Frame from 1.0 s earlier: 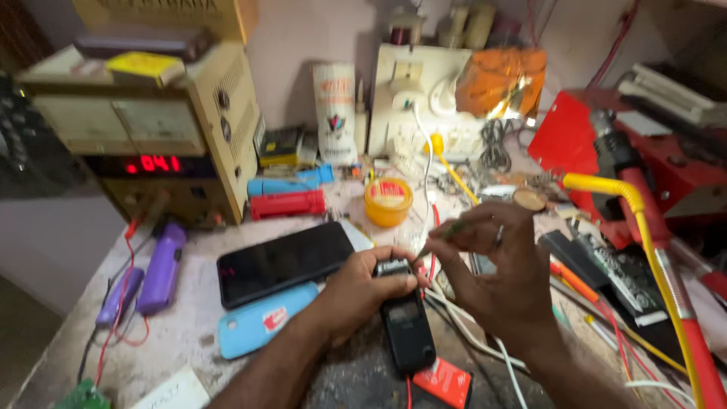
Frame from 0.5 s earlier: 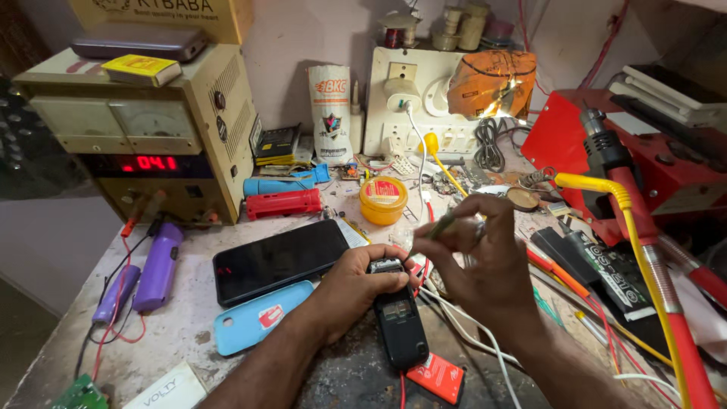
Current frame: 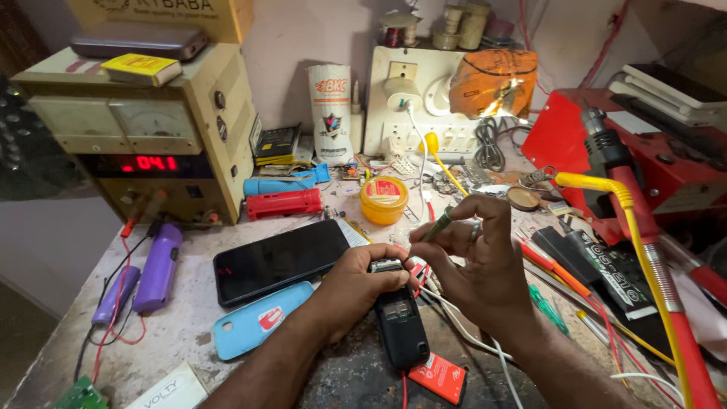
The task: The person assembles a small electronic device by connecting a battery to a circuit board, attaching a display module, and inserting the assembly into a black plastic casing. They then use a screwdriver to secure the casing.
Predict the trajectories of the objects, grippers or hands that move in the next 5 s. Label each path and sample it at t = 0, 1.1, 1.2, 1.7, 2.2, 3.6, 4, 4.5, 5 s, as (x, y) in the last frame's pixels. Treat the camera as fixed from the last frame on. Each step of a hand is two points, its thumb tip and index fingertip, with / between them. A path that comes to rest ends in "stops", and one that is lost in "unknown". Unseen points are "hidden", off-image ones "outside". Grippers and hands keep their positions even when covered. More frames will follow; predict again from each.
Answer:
small black phone casing: (399, 317) (400, 321) (403, 321) (401, 314) (384, 300) (400, 296) (402, 298) (403, 303) (405, 303)
small green screwdriver: (434, 229) (440, 228) (443, 229) (500, 180) (514, 279) (482, 253) (445, 237) (438, 248) (492, 210)
left hand: (407, 276)/(415, 269) (408, 278)/(416, 271) (409, 279)/(416, 272) (410, 272)/(413, 255) (406, 259)/(400, 242) (415, 265)/(416, 251) (421, 280)/(416, 256) (415, 279)/(415, 251) (414, 278)/(412, 258)
right hand: (419, 250)/(459, 215) (428, 251)/(463, 213) (427, 249)/(462, 213) (472, 207)/(514, 158) (491, 310)/(503, 281) (462, 268)/(461, 265) (431, 253)/(422, 249) (425, 260)/(417, 252) (482, 220)/(493, 192)

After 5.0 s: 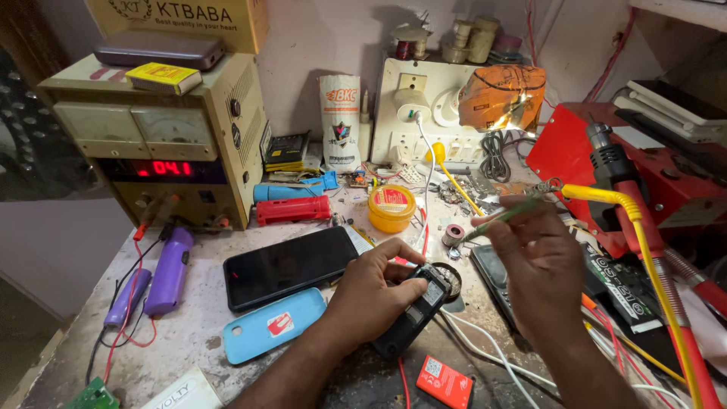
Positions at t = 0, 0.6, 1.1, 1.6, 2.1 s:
small green screwdriver: (500, 220) (465, 242) (452, 249) (459, 250) (458, 251)
right hand: (490, 229)/(501, 203) (461, 253)/(502, 222) (444, 255)/(479, 232) (436, 266)/(482, 236) (434, 269)/(477, 236)

